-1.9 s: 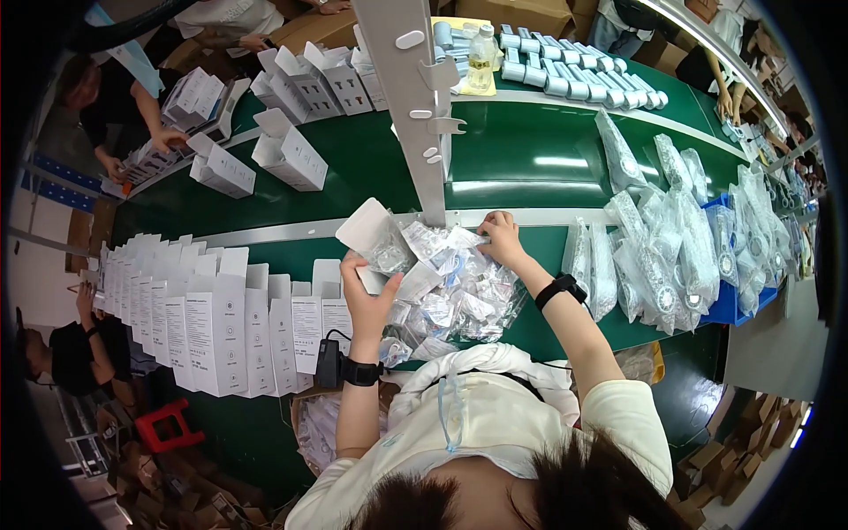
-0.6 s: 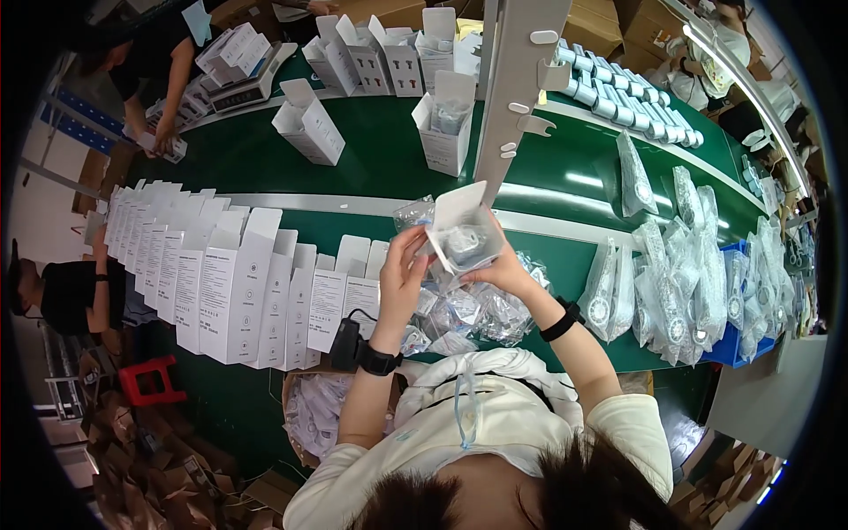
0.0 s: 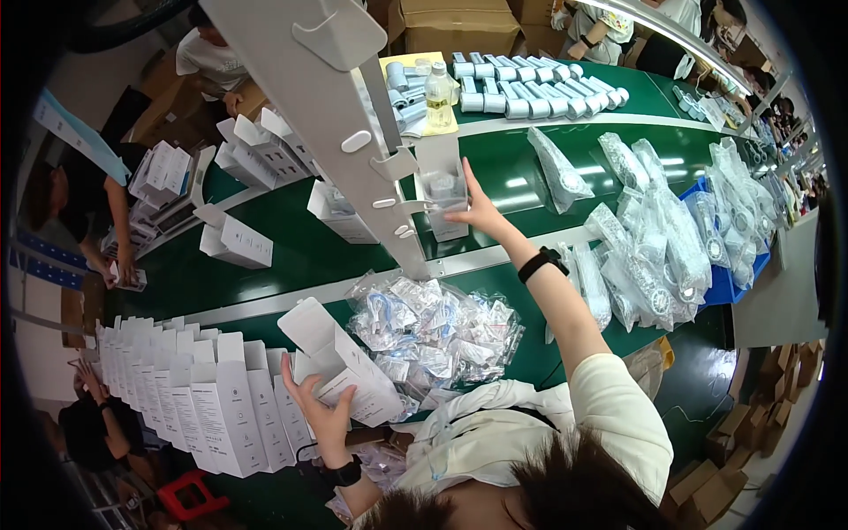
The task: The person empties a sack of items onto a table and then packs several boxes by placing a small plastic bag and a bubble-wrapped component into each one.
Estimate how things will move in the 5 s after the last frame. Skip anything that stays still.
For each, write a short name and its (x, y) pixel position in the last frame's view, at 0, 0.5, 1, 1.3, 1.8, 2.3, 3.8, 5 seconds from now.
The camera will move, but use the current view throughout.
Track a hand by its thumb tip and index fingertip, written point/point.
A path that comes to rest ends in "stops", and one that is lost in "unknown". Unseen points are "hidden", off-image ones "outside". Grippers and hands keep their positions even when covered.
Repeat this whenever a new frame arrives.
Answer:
white carton: (444, 192) (293, 236) stops
white carton: (342, 368) (363, 351) (421, 322) (426, 330) (391, 324) (395, 324) (442, 134) (354, 200)
white carton: (316, 397) (316, 397) (316, 397) (316, 397) (316, 397) (316, 397) (338, 387) (449, 316)
bubble-wrapped component: (559, 172) (516, 179) (505, 203) (483, 285) (395, 342) (393, 347) (443, 138) hidden
bubble-wrapped component: hidden hidden hidden (594, 289) (594, 289) (594, 289) (594, 289) (483, 256)
left hand: (362, 389)/(319, 372) (391, 382)/(319, 340) (445, 354)/(397, 312) (463, 330)/(407, 306) (410, 344)/(360, 330) (389, 338)/(381, 335) (355, 401)/(330, 370) (469, 328)/(426, 307)
right hand: (451, 205)/(474, 154) (519, 202)/(520, 170) (514, 190)/(517, 166) (452, 266)/(496, 229) (502, 313)/(501, 293) (505, 291)/(508, 282) (430, 162)/(475, 116) (486, 263)/(523, 232)

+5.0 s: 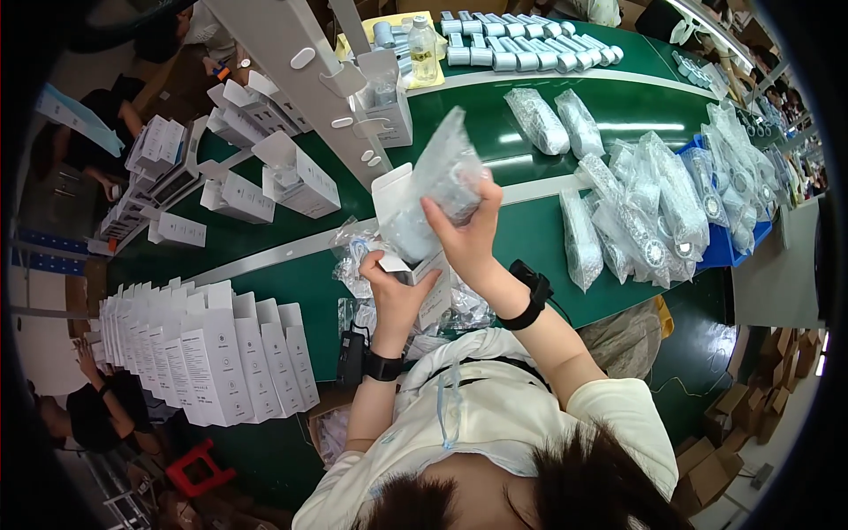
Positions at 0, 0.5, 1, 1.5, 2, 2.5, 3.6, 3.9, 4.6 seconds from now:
white carton: (413, 258) (382, 260) (349, 270) (338, 265) (340, 265) (376, 269) (280, 171) stops
white carton: (225, 360) (225, 360) (225, 360) (225, 360) (225, 360) (225, 360) (370, 291) (374, 297) (366, 269)
bubble-wrapped component: (435, 192) (392, 259) (365, 263) hidden hidden hidden hidden hidden hidden
bubble-wrapped component: (537, 121) (537, 121) (537, 121) (537, 121) (537, 121) (537, 121) (462, 134) (472, 155) (377, 238)
small plastic accessory bag: hidden (469, 245) (499, 241) (337, 262) (358, 248) (398, 257) hidden hidden hidden
left hand: (435, 272)/(387, 249) (400, 285)/(365, 279) (354, 276)/(339, 271) (331, 269)/(327, 272) (334, 276)/(328, 275) (364, 273)/(361, 268) (384, 311)/(339, 287) (374, 288)/(339, 266) (396, 306)/(356, 284)
right hand: (435, 198)/(471, 164) (464, 253)/(464, 232) (498, 230)/(497, 212) (360, 289)/(347, 281) (378, 254)/(370, 235) (399, 295)/(386, 236) (470, 138)/(471, 109) (471, 148)/(480, 126) (394, 232)/(436, 187)

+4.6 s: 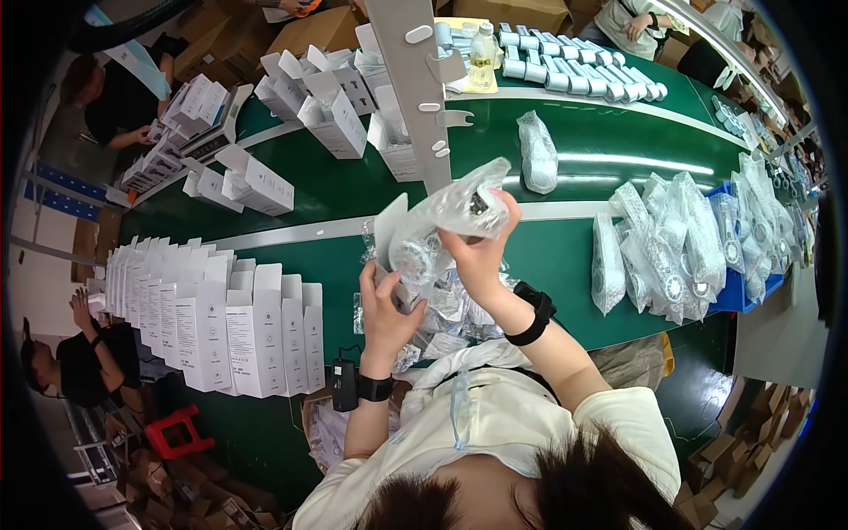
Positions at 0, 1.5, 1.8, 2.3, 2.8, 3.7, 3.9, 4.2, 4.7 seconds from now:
white carton: (404, 258) (388, 254) (383, 252) (437, 252) (531, 73) (493, 87) (476, 94) stops
white carton: (262, 338) (262, 338) (262, 338) (262, 338) (348, 281) (365, 271) (427, 258) (441, 252) (425, 237)
bubble-wrapped component: (448, 223) hidden hidden (421, 246) hidden hidden hidden hidden hidden
bubble-wrapped component: (537, 152) (537, 152) (537, 152) (537, 152) (537, 152) (517, 185) (542, 195) (480, 193) (429, 243)
left hand: (423, 301)/(389, 272) (376, 263)/(375, 261) (373, 264)/(371, 261) (326, 292)/(273, 266) (372, 308)/(330, 270) (373, 293)/(343, 261) (437, 295)/(407, 251) (460, 288)/(407, 257) (444, 276)/(395, 254)
right hand: (441, 226)/(492, 188) (408, 270)/(387, 268) (414, 285)/(393, 274) (453, 300)/(447, 219) (509, 99)/(541, 75) (519, 193)/(525, 131) (560, 197)/(574, 160) (483, 214)/(528, 178) (479, 220)/(479, 195)

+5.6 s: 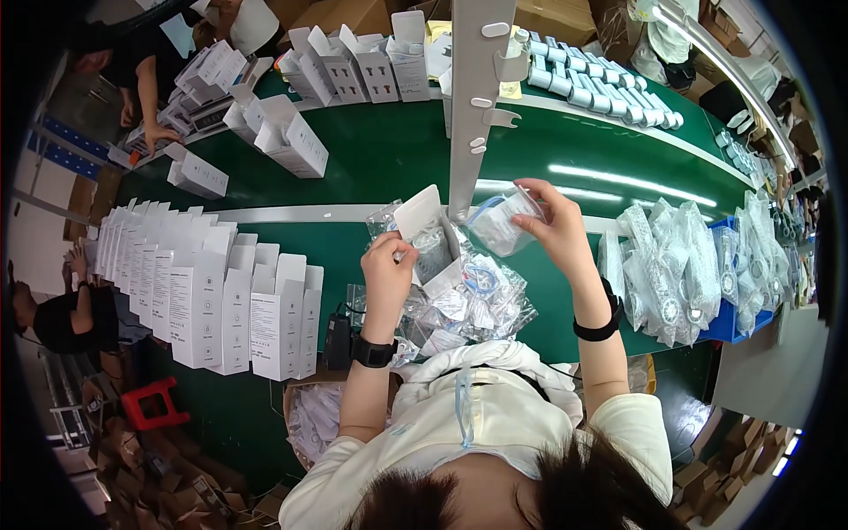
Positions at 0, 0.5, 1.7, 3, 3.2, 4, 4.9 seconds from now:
white carton: (431, 248) (417, 244) hidden (465, 119) stops
white carton: hidden hidden (392, 240) (493, 262) (490, 253) (385, 290) (382, 275)
bubble-wrapped component: (611, 268) (611, 268) (611, 268) (600, 278) (600, 255) (391, 292) (466, 262)
small plastic accessory bag: (504, 221) (419, 254) hidden hidden hidden hidden hidden
small plastic accessory bag: hidden hidden hidden hidden hidden (394, 222) (378, 286)
left hand: (414, 252)/(408, 247) (406, 246)/(401, 244) (387, 263)/(380, 243) (495, 290)/(471, 242) (496, 287)/(476, 237) (410, 314)/(365, 305) (359, 280)/(356, 275)
right hand: (515, 218)/(520, 194) (434, 277)/(420, 254) (429, 294)/(417, 230) (594, 277)/(615, 254) (610, 240)/(615, 219) (399, 246)/(390, 226) (405, 310)/(387, 302)

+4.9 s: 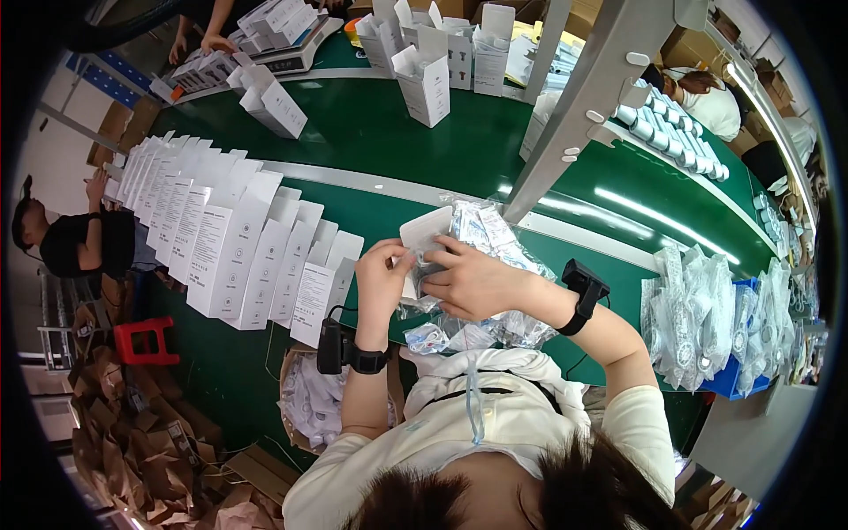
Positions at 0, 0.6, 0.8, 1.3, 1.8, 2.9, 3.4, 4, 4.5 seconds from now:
white carton: (427, 258) (568, 252) (614, 190) (577, 150) stops
white carton: (318, 295) (308, 282) (300, 280) (480, 304) (499, 313) (528, 276) (485, 238) (474, 231) (481, 236)
bubble-wrapped component: (522, 261) (573, 250) (629, 182) hidden hidden hidden hidden hidden hidden
bubble-wrapped component: hidden hidden hidden hidden (670, 275) (509, 245) (465, 240) hidden hidden
small plastic accessory bag: hidden hidden hidden hidden hidden hidden (507, 270) (474, 238) (480, 242)
left hand: (405, 260)/(403, 254) (330, 289)/(323, 255) (323, 299)/(319, 276) (469, 304)/(433, 238) (478, 312)/(478, 238) (521, 295)/(508, 243) (484, 271)/(469, 238) (457, 236)/(453, 236) (462, 241)/(459, 236)
right hand: (446, 299)/(430, 287) (577, 273)/(609, 214) (625, 195)/(655, 180) (664, 226)/(686, 217) (673, 279)/(696, 262) (557, 272)/(563, 237) (516, 273)/(520, 259) (494, 266)/(484, 251) (483, 278)/(486, 238)

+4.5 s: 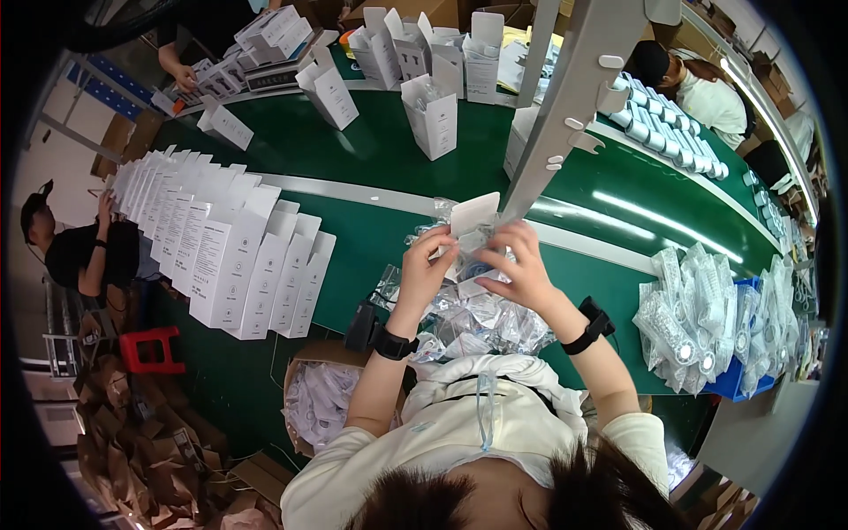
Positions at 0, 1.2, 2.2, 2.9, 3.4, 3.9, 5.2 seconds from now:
white carton: (474, 245) (579, 140) stops
white carton: (238, 262) (467, 289) (493, 300) (471, 248) (482, 249) (491, 246) (615, 178)
white carton: hidden (261, 279) (261, 279) (261, 279) (261, 279) (261, 279) (294, 247)
bubble-wrapped component: hidden hidden (561, 229) (470, 254) (482, 251) (488, 248) (621, 172)
small plastic accessory bag: hidden hidden hidden (522, 292) (514, 303) (500, 223) hidden
left hand: (456, 250)/(453, 245) (457, 291)/(448, 249) (507, 298)/(493, 243) (476, 272)/(455, 248) (471, 249)/(466, 245) (472, 242)/(467, 237) (303, 296)/(274, 247)
right hand: (477, 287)/(478, 247) (632, 279)/(654, 246) (613, 228)/(607, 206) (519, 334)/(517, 309) (510, 327)/(509, 314) (535, 246)/(532, 229) (606, 184)/(645, 166)

